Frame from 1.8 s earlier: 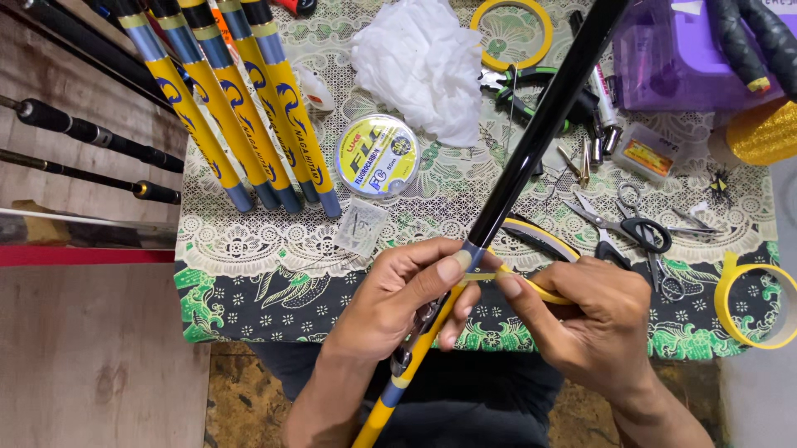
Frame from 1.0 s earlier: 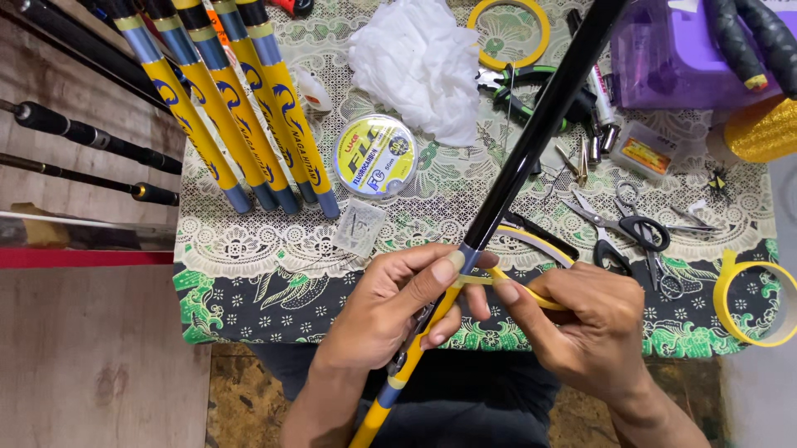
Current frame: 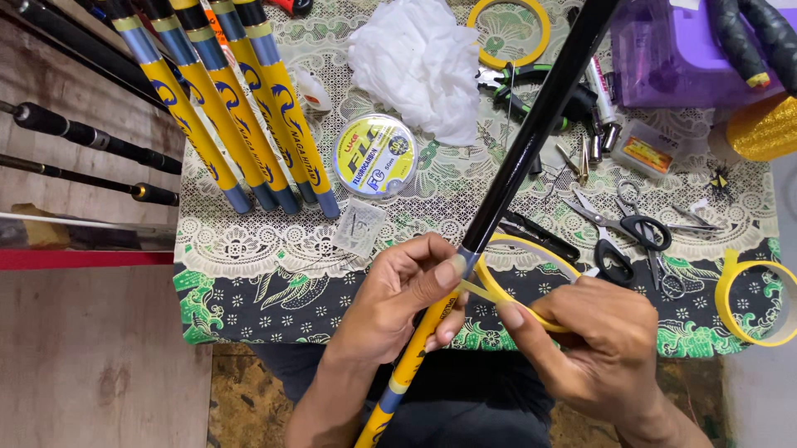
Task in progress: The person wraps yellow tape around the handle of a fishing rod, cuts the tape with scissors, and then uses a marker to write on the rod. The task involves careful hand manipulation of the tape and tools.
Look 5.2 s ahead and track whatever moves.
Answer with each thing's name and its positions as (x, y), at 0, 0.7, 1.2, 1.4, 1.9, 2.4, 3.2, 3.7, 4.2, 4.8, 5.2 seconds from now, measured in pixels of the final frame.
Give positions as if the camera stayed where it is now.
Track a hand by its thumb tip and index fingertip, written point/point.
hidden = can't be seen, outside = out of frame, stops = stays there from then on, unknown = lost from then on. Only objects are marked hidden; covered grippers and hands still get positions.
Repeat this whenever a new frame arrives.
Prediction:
yellow and black fishing rod: (476, 239) (482, 246) (488, 254) (486, 261) (447, 252) (449, 246) (491, 264) (457, 253) (456, 245) (519, 261) (524, 259)
thin yellow tape roll: (529, 283) (534, 278) (529, 279) (521, 284) (490, 292) (485, 290) (488, 289) (491, 288) (504, 287) (569, 250) (569, 250)
black thread snips: (538, 234) (538, 234) (538, 234) (538, 234) (536, 234) (548, 239) (500, 300) (542, 248) (519, 249) stops
left hand: (455, 269)/(456, 274) (481, 293)/(475, 295) (484, 303)/(485, 295) (495, 305)/(492, 306) (465, 298)/(460, 297) (465, 293)/(466, 291) (502, 313)/(492, 313) (481, 302)/(474, 302) (482, 301)/(461, 251) (478, 278)/(498, 302) (491, 295)/(522, 307)
right hand: (505, 306)/(536, 342) (506, 297)/(540, 337) (511, 299)/(527, 333) (518, 308)/(526, 339) (525, 237)/(547, 224) (539, 250)/(558, 231) (492, 314)/(557, 294) (527, 264)/(558, 244) (514, 324)/(505, 322) (573, 221)/(537, 184) (559, 205)/(549, 196)

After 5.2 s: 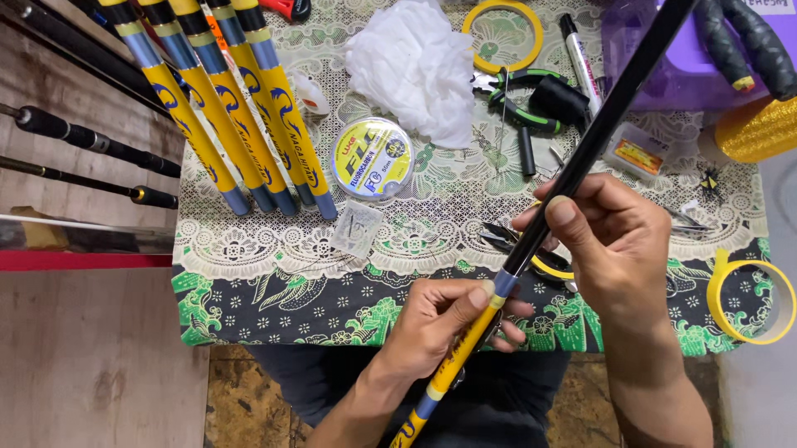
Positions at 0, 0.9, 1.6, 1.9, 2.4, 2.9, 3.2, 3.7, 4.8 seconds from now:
yellow and black fishing rod: (519, 256) (522, 260) (507, 253) (510, 252) (470, 246) (474, 246) (472, 250) (480, 255) (476, 269)
thin yellow tape roll: (557, 244) (557, 244) (557, 244) (557, 244) (562, 234) (616, 223) (532, 283) (517, 289) (547, 275)
left hand: (487, 292)/(518, 304) (500, 296)/(515, 315) (490, 291)/(514, 309) (496, 292)/(503, 298) (447, 264)/(464, 273) (449, 262)/(465, 274) (441, 264)/(476, 289) (458, 273)/(481, 301) (471, 298)/(461, 313)
right hand: (552, 202)/(543, 195) (546, 206)/(563, 207) (517, 263)/(490, 239) (506, 268)/(495, 248) (521, 270)/(549, 266) (650, 259)/(642, 252) (562, 306)/(551, 304) (535, 312)/(528, 310) (537, 292)/(542, 303)

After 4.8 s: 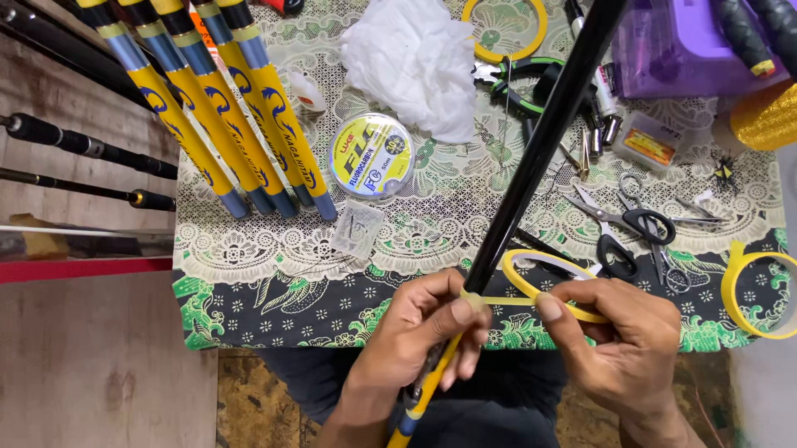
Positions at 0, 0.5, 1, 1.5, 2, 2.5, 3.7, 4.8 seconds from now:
yellow and black fishing rod: (481, 273) (486, 279) (493, 285) (492, 276) (484, 283) (481, 274) (446, 270) (450, 264)
thin yellow tape roll: (555, 285) (548, 293) (539, 298) (538, 294) (546, 299) (532, 286) (493, 303) (491, 297)
left hand: (476, 304)/(466, 319) (467, 298)/(484, 327) (476, 309)/(488, 334) (492, 308)/(494, 339) (454, 292)/(486, 324) (483, 305)/(484, 321) (471, 301)/(466, 297) (478, 296)/(468, 296)
right hand: (545, 296)/(550, 306) (525, 309)/(530, 316) (518, 315)/(523, 321) (514, 313)/(517, 317) (517, 314)/(520, 319) (506, 309)/(509, 305) (549, 268)/(555, 250) (530, 256)/(540, 225)

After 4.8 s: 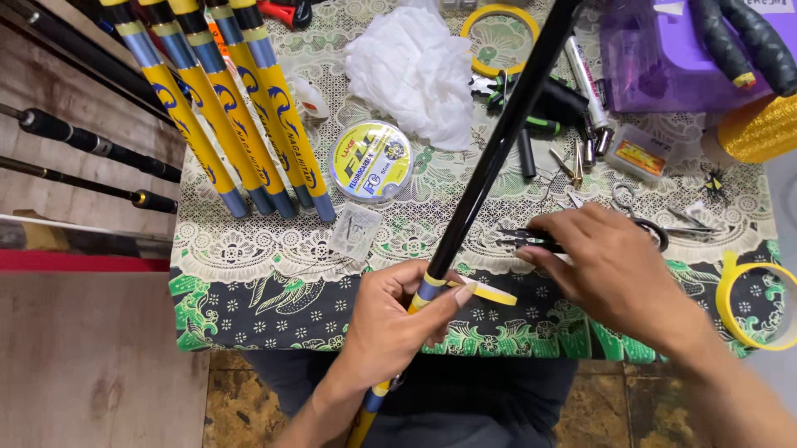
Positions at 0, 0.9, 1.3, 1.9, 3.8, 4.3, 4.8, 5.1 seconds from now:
yellow and black fishing rod: (443, 259) (484, 270) (494, 270) (503, 269) (579, 320) (557, 272) (585, 308) (589, 308)
thin yellow tape roll: (483, 291) (500, 251) (504, 248) (535, 235) hidden hidden hidden (749, 184)
black thread snips: (538, 240) (542, 225) stops
left hand: (470, 290)/(461, 291) (430, 268)/(479, 239) (446, 267)/(494, 252) (427, 328)/(463, 348) (347, 376)/(348, 377) (347, 327)/(345, 311) (370, 319)/(372, 309) (379, 317)/(382, 307)
right hand: (523, 256)/(533, 227) (473, 297)/(503, 269) (482, 299)/(529, 277) (527, 283)/(557, 270) unknown

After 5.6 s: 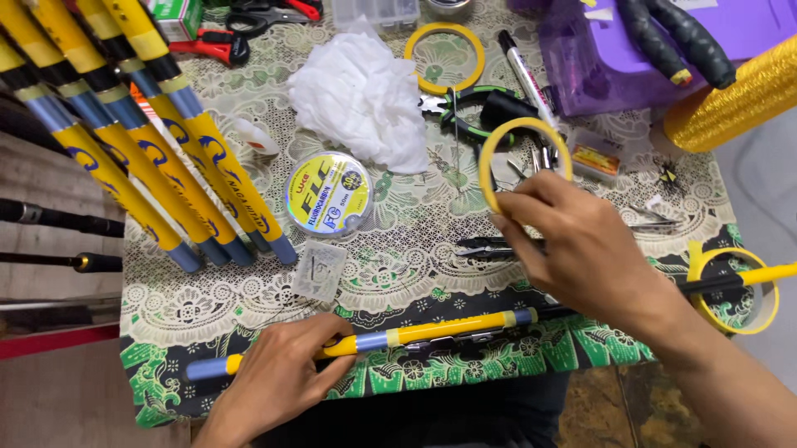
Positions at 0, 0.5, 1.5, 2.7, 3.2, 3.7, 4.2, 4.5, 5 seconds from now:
yellow and black fishing rod: (552, 312) (529, 317) (554, 311) (554, 310) (555, 310) (553, 311) stops
thin yellow tape roll: (526, 168) (435, 196) (595, 166) (560, 142) stops
white permanent marker: (528, 82) (528, 82) (528, 82) (528, 82) (497, 38) outside (590, 72) (751, 177) (651, 328)
black marker cap: (507, 41) (507, 41) (507, 41) (507, 41) hidden hidden hidden (778, 69) (629, 254)
left hand: (351, 355)/(347, 339) (363, 355)/(350, 332) (372, 361)/(345, 324) (362, 350)/(338, 328) (359, 349)/(339, 329) (340, 343)/(337, 331) (349, 337)/(339, 331) (340, 341)/(337, 331) (347, 357)/(335, 332)
right hand: (494, 223)/(499, 208) (425, 238)/(436, 241) (571, 217)/(574, 196) (526, 143)/(531, 120) (522, 76)/(517, 69) (505, 36)/(483, 6) outside/(649, 24) (684, 166)/(735, 131) (602, 331)/(603, 290)

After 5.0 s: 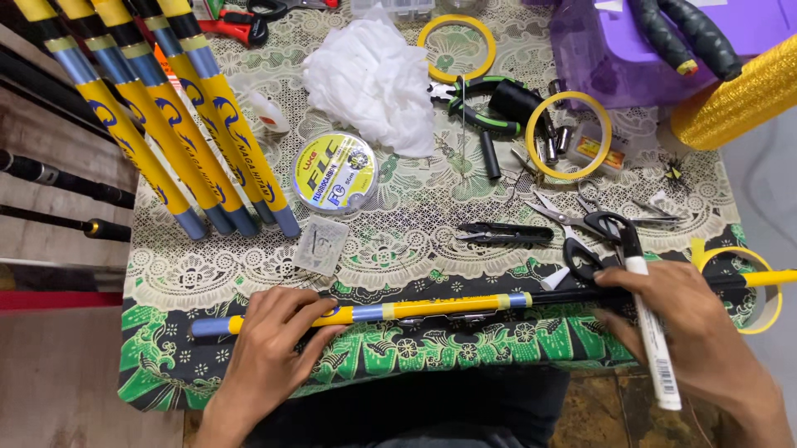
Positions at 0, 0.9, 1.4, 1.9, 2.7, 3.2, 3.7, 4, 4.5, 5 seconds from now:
yellow and black fishing rod: (549, 297) (554, 247) (552, 252) (547, 251) (547, 251) (547, 251) (547, 251) (548, 250) (544, 252) (523, 256)
white permanent marker: (649, 317) (652, 248) (637, 267) (565, 210) (608, 172) (601, 171) (604, 175) (604, 171) (618, 229) (604, 243)
black marker cap: (630, 241) (655, 181) (563, 192) (456, 222) (409, 197) (424, 187) (413, 189) stops
left hand: (343, 329)/(333, 303) (354, 298)/(339, 276) (365, 308)/(340, 277) (467, 241)/(448, 209) (418, 211)/(415, 192) (402, 207)/(421, 198) (388, 229)/(391, 192) (369, 312)/(344, 263) (324, 297)/(313, 271) (324, 290)/(317, 269)
right hand: (600, 319)/(602, 277) (632, 253)/(618, 220) (633, 270)/(583, 201) (504, 215)/(494, 203) (573, 179)/(550, 173) (545, 172)/(531, 168) (542, 167)/(527, 154) (546, 164)/(537, 141) (555, 230)/(545, 207) (532, 248)/(527, 238)

